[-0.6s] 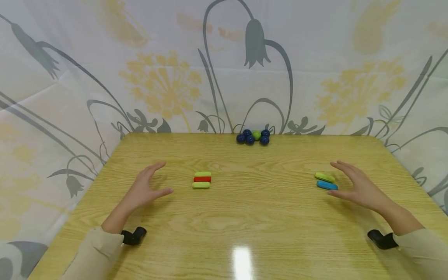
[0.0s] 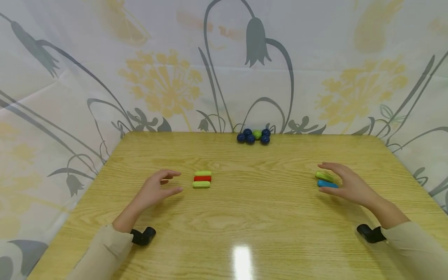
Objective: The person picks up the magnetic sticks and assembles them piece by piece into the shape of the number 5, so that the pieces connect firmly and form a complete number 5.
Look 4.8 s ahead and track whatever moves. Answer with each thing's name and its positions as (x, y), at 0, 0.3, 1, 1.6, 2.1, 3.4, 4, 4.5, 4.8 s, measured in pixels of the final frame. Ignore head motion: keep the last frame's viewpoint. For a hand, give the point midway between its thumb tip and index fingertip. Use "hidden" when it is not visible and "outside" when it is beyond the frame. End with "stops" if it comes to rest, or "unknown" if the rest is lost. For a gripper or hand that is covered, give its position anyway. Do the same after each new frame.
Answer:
lime green magnetic stick: (201, 184) (201, 184) (201, 184) (201, 184) (202, 186) (233, 191) (245, 195) (249, 197) (249, 197)
left hand: (184, 181) (188, 182) (200, 184) (201, 186) (203, 188) (233, 191) (245, 193) (250, 195) (250, 195)
right hand: (319, 178) (315, 177) (307, 174) (299, 171) (293, 168) (284, 160) (277, 154) (272, 147) (272, 144)

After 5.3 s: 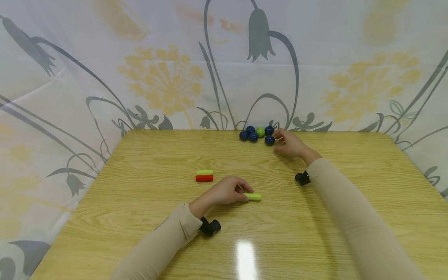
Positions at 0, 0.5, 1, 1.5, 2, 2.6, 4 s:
dark blue magnetic ball: (270, 141) (275, 149) (273, 160) (273, 170) (274, 179) (273, 188) (273, 192)
left hand: (252, 196) (253, 196) (253, 195) (253, 196) (253, 194) (254, 192) (249, 174)
right hand: (274, 143) (276, 148) (273, 160) (273, 170) (274, 180) (273, 189) (274, 193)

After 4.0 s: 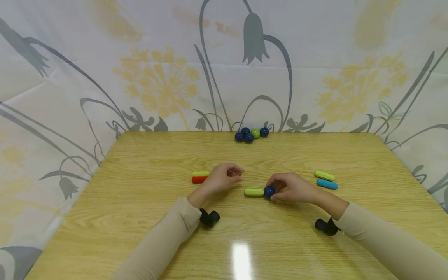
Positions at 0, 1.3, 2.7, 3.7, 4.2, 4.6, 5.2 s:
dark blue magnetic ball: (239, 137) (240, 137) (239, 152) (238, 176) (240, 187) stops
left hand: (245, 175) (243, 138) (245, 150) (243, 175) (245, 186) (243, 186) (217, 177)

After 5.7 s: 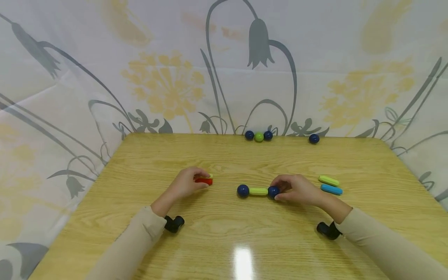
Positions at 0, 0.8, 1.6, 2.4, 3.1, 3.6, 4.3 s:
red magnetic stick: (204, 181) (208, 187) (222, 197) (236, 204) (243, 204) stops
left hand: (212, 181) (212, 187) (226, 193) (239, 193) (247, 192) stops
right hand: (274, 192) (274, 192) (274, 192) (274, 192) (273, 192) (294, 187) (311, 188)

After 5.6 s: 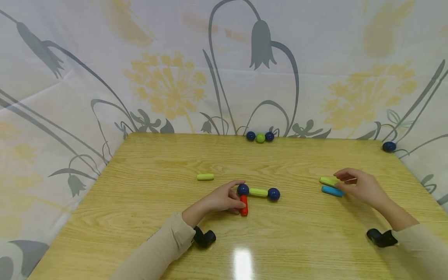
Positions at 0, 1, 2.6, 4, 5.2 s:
dark blue magnetic ball: (389, 146) (389, 146) hidden (319, 185) (277, 209)
right hand: (335, 180) (360, 161) unknown

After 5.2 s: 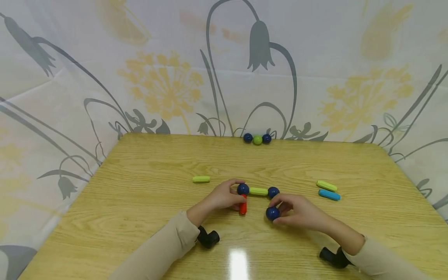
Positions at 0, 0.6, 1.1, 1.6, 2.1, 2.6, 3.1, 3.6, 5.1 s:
dark blue magnetic ball: (273, 213) (257, 220) (244, 219) stops
light blue magnetic stick: (329, 194) (329, 194) (329, 194) (329, 194) (329, 194) (329, 194) (329, 194) (327, 197) (274, 221)
right hand: (272, 215) (258, 221) (259, 216) (283, 206) (304, 200) (323, 196) (332, 194) (326, 200) (276, 220)

